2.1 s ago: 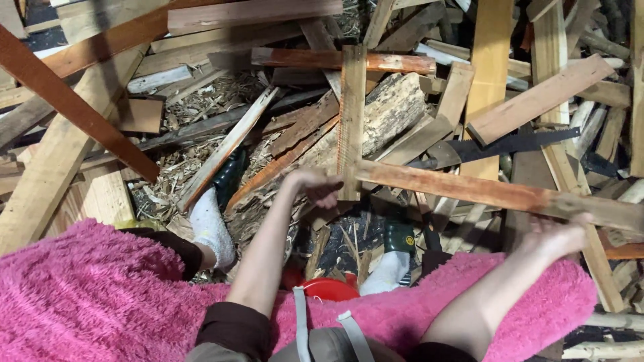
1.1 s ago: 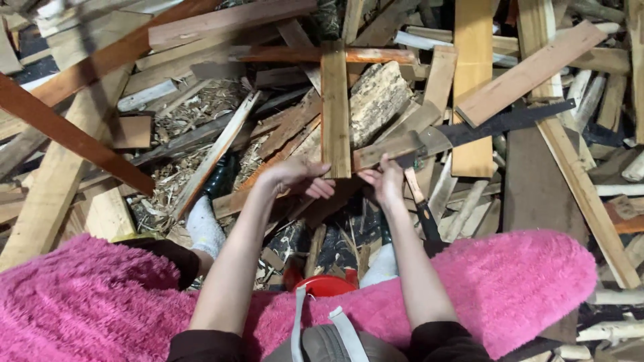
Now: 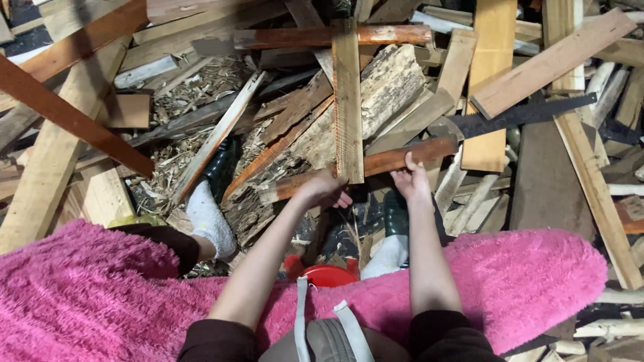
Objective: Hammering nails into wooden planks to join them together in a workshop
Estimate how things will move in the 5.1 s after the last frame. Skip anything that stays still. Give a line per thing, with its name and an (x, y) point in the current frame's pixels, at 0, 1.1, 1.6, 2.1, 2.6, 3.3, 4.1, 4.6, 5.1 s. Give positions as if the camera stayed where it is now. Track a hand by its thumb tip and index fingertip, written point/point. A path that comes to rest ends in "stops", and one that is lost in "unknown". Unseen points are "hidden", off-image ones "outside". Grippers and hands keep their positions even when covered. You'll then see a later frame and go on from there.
T-shaped wooden assembly: (347, 90) (358, 90) (348, 125) (338, 135) (346, 161) (343, 156) stops
reddish-brown wooden slat: (364, 168) (346, 163) (345, 148) (323, 158) (342, 122) stops
left hand: (346, 175)/(347, 187) (360, 173)/(359, 176) (336, 216)/(344, 207) (324, 231)/(329, 223) (329, 268)/(328, 260) (335, 263)/(326, 257) (337, 261)/(331, 254) (333, 265)/(326, 258) (338, 262)/(329, 255)
right hand: (409, 153)/(414, 156) (411, 157)/(407, 159) (407, 142)/(405, 147) (385, 130)/(385, 136) (401, 113)/(396, 116) (409, 114)/(407, 119) (407, 114)/(405, 115) (404, 117)/(402, 117) (410, 113)/(404, 117)

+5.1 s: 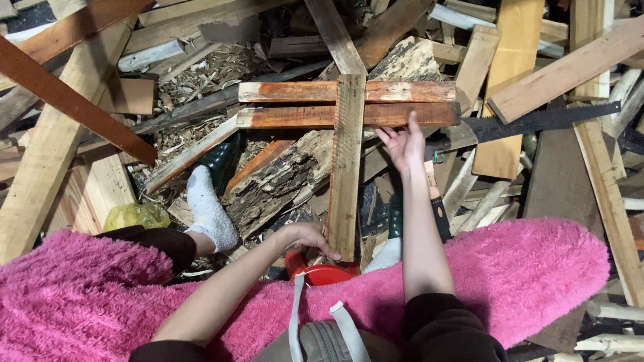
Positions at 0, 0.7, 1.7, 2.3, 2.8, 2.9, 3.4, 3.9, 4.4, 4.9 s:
T-shaped wooden assembly: (347, 152) (345, 153) (344, 153) (344, 152) (347, 154) (347, 154) (350, 150) (348, 130) stops
left hand: (338, 260)/(329, 253) (335, 260)/(324, 253) (340, 250)/(333, 245) (347, 227)/(345, 219) (342, 215)/(343, 215) (341, 215)/(341, 216) (343, 207)/(342, 205) (344, 180)/(344, 179) stops
right hand: (415, 112)/(407, 117) (450, 114)/(452, 110) (446, 111)/(460, 98) (447, 113)/(460, 99) (452, 117)/(462, 105) (453, 119)/(462, 107) (459, 131)/(468, 120) stops

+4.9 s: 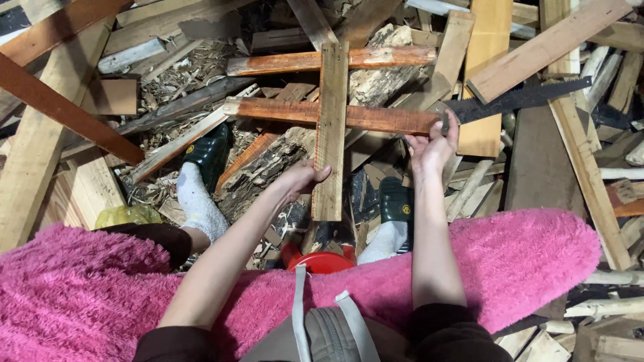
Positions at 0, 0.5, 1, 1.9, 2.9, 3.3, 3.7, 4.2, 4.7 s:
T-shaped wooden assembly: (332, 118) (336, 114) (321, 99) (326, 102) (322, 96) (321, 98) (321, 101) (322, 103) (323, 97)
reddish-brown wooden slat: (335, 115) (339, 113) (328, 131) (330, 165) (323, 178) (322, 177) (322, 180) (321, 180) (324, 173)
left hand: (330, 168)/(327, 169) (333, 165)/(330, 165) (323, 152)/(319, 151) (319, 166)/(320, 180) (320, 177)/(311, 190) (319, 177)/(310, 190) (316, 177)/(309, 190) (317, 179)/(313, 190) (319, 172)/(318, 179)
right hand: (445, 118)/(455, 107) (448, 118)/(459, 105) (436, 125)/(445, 112) (440, 150)/(447, 137) (435, 174)/(443, 161) (436, 173)/(444, 159) (431, 177)/(438, 165) (421, 173)/(419, 174) (338, 181)/(347, 171)

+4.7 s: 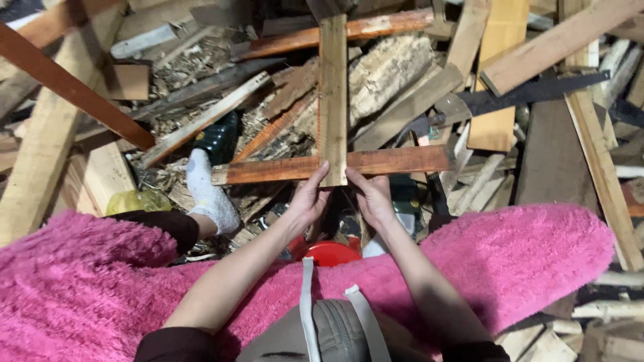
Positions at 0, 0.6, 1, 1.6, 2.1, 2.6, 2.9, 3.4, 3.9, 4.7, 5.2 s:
T-shaped wooden assembly: (333, 88) (342, 30) (337, 44) (302, 53) (311, 41) (308, 39) (310, 34) (306, 36) (304, 39) (306, 45) (310, 44)
reddish-brown wooden slat: (332, 166) (341, 119) (323, 123) (311, 135) (333, 122) (335, 121) (336, 116) (331, 116) (333, 128) (334, 120) (333, 122)
left hand: (327, 165)/(325, 172) (343, 111)/(333, 126) (327, 122)/(313, 136) (314, 131)/(307, 144) (340, 116)/(338, 122) (350, 130)/(349, 141) (328, 140)/(317, 106) (328, 138)/(320, 108) (329, 146)/(327, 119) (326, 142)/(322, 114) (335, 130)/(322, 111)
right hand: (346, 174)/(354, 165) (350, 125)/(366, 120) (336, 130)/(351, 129) (328, 140)/(339, 135) (353, 118)/(366, 113) (356, 120)/(372, 115) (358, 108)/(368, 118) (350, 117)/(355, 122) (351, 121)/(356, 128) stops

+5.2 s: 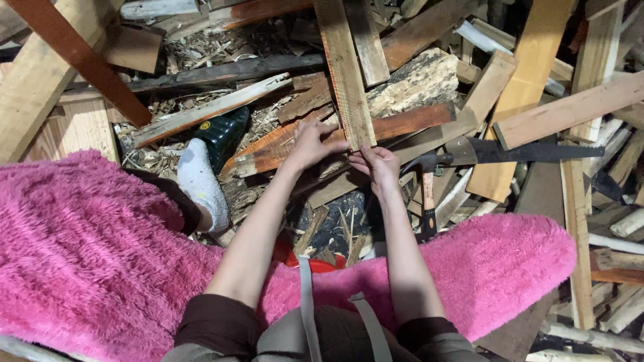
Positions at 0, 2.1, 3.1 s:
claw hammer with black grip: (428, 191) (392, 184) (382, 187)
left hand: (349, 147)/(339, 126) (350, 115)/(338, 109) (349, 116)/(340, 111)
right hand: (364, 146)/(366, 153) (401, 203)/(397, 201) (375, 192)/(379, 190)

